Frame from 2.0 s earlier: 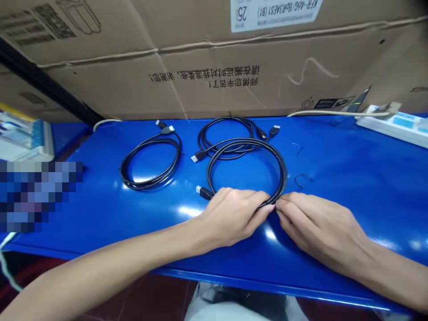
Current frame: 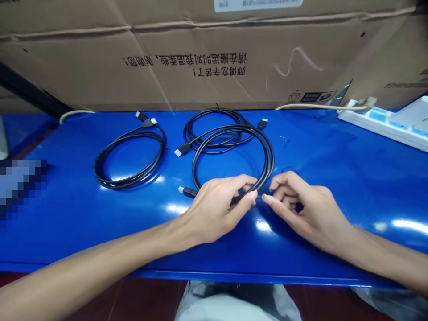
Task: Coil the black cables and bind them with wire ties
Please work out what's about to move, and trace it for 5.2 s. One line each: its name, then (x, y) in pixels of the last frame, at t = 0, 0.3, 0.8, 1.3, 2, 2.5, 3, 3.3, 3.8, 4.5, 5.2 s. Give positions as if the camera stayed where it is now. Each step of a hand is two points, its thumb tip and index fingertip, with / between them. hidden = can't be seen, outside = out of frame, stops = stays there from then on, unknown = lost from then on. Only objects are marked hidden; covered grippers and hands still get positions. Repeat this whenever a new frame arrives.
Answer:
black coiled cable: (233, 164) (233, 165) (238, 169) (235, 169) (236, 172) (237, 169) (238, 168) (235, 171) (240, 165) (279, 180) (266, 189)
black wire tie: (259, 198) (261, 201) (272, 206) (267, 211) (271, 211) (278, 215) (302, 157) (300, 155) (291, 143) stops
left hand: (256, 196)/(260, 188) (258, 197)/(262, 183) (264, 214)/(268, 182) (262, 217)/(257, 193) (263, 209)/(243, 208) (256, 198)/(237, 211) (261, 206)/(235, 212) (259, 212)/(237, 211) (259, 200)/(232, 219) (251, 194)/(252, 193) (234, 144)/(240, 156)
right hand: (268, 200)/(269, 194) (268, 205)/(267, 211) (271, 203)/(287, 214) (265, 221)/(283, 227) (271, 223)/(289, 230) (284, 218)/(299, 227) (304, 161)/(317, 168) (303, 157)/(317, 165) (301, 149)/(288, 166) (311, 156)/(334, 187) (305, 161)/(296, 163)

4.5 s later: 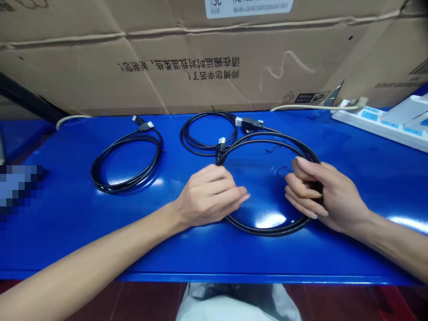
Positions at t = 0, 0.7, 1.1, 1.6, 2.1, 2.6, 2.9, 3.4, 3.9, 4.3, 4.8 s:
black coiled cable: (269, 183) (256, 191) (255, 201) (252, 217) (250, 216) (254, 234) (255, 185) (244, 170) (246, 176) (250, 174) (217, 160)
left hand: (242, 197)/(244, 196) (224, 148)/(232, 160) (229, 154)/(226, 162) (230, 158)/(227, 178) (236, 162)/(220, 176) (248, 177)/(246, 187) (221, 143)/(229, 153) (215, 143)/(206, 135) (234, 182)/(235, 166) (253, 221)/(239, 223) (242, 192)/(226, 200)
right hand: (298, 159)/(321, 188) (293, 164)/(285, 165) (287, 171)/(283, 160) (285, 181)/(276, 170) (283, 182)/(272, 167) (272, 191)/(254, 172) (292, 168)/(276, 180) (289, 173)/(282, 182) (285, 169)/(278, 180) (288, 160)/(281, 173) (283, 158)/(278, 148)

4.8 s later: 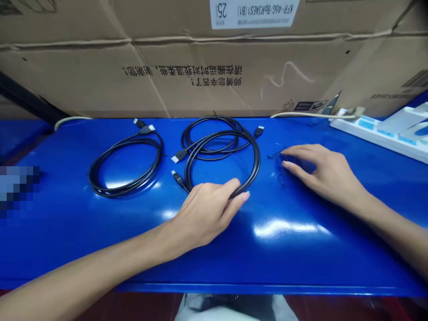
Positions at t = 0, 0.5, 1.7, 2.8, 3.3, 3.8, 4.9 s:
black coiled cable: (222, 166) (219, 169) (216, 171) (226, 177) (222, 176) (225, 178) (221, 174)
black wire tie: (276, 155) (276, 155) hidden (264, 196) (265, 186) (264, 189) (256, 200)
left hand: (247, 198)/(231, 206) (240, 201)/(227, 201) (236, 201)/(226, 204) (242, 213)/(262, 196) (247, 208)/(255, 175) (251, 212)/(258, 183) (246, 204)/(250, 185)
right hand: (287, 164)/(282, 155) (289, 167)/(282, 163) (294, 171)/(289, 173) (268, 206)/(272, 197) (274, 193)/(266, 187) (280, 200)/(266, 189) (270, 209)/(262, 206)

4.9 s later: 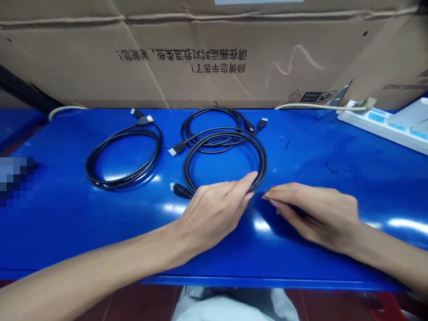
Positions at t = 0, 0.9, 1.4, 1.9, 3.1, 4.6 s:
black coiled cable: (224, 166) (222, 166) (228, 166) (231, 165) (233, 167) (233, 168)
left hand: (251, 198)/(255, 178) (249, 193)/(257, 174) (254, 192)/(259, 172) (249, 195)/(268, 175) (254, 194)/(269, 181) (255, 197)/(270, 184)
right hand: (277, 203)/(268, 201) (278, 198)/(269, 190) (269, 208)/(266, 195) (275, 195)/(268, 192) unknown

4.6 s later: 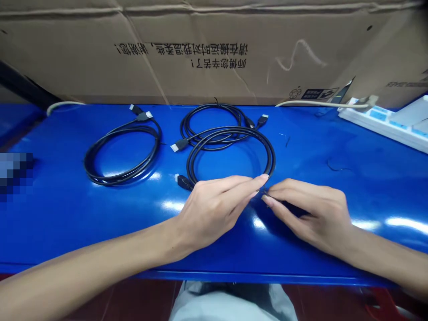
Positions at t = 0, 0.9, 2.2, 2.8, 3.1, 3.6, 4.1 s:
black coiled cable: (231, 164) (231, 163) (233, 163) (236, 162) (234, 163) (234, 164) (240, 171)
black wire tie: (263, 193) (267, 195) (269, 188) (276, 192) (268, 190) (272, 198) (262, 220)
left hand: (252, 194)/(267, 181) (248, 195)/(266, 183) (252, 196)/(269, 183) (252, 195)/(272, 182) (250, 197)/(269, 183) (260, 201)/(259, 181) (250, 215)/(220, 215)
right hand: (269, 203)/(266, 205) (276, 202)/(270, 195) (276, 194)/(273, 193) (279, 192)/(272, 206) (277, 203)/(272, 196) (274, 185)/(274, 208) (283, 176)/(271, 163)

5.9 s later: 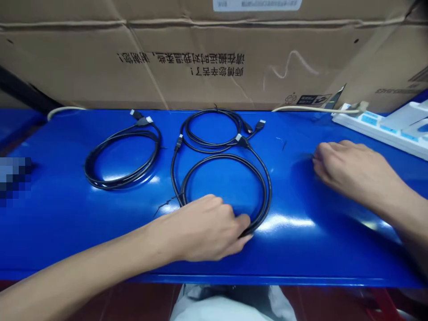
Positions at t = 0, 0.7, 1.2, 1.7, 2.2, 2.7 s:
black coiled cable: (223, 194) (235, 223) (235, 215) (251, 224) (251, 218) (251, 194)
left hand: (247, 238)/(232, 232) (226, 283)/(219, 271) (252, 206)/(243, 197) (230, 171)/(234, 152) (243, 182)/(250, 156) (272, 246)/(256, 223)
right hand: (316, 163)/(323, 166) (294, 173)/(287, 174) (271, 195)/(275, 188) (280, 193)/(277, 185) (282, 188)/(278, 184) (286, 177)/(284, 174)

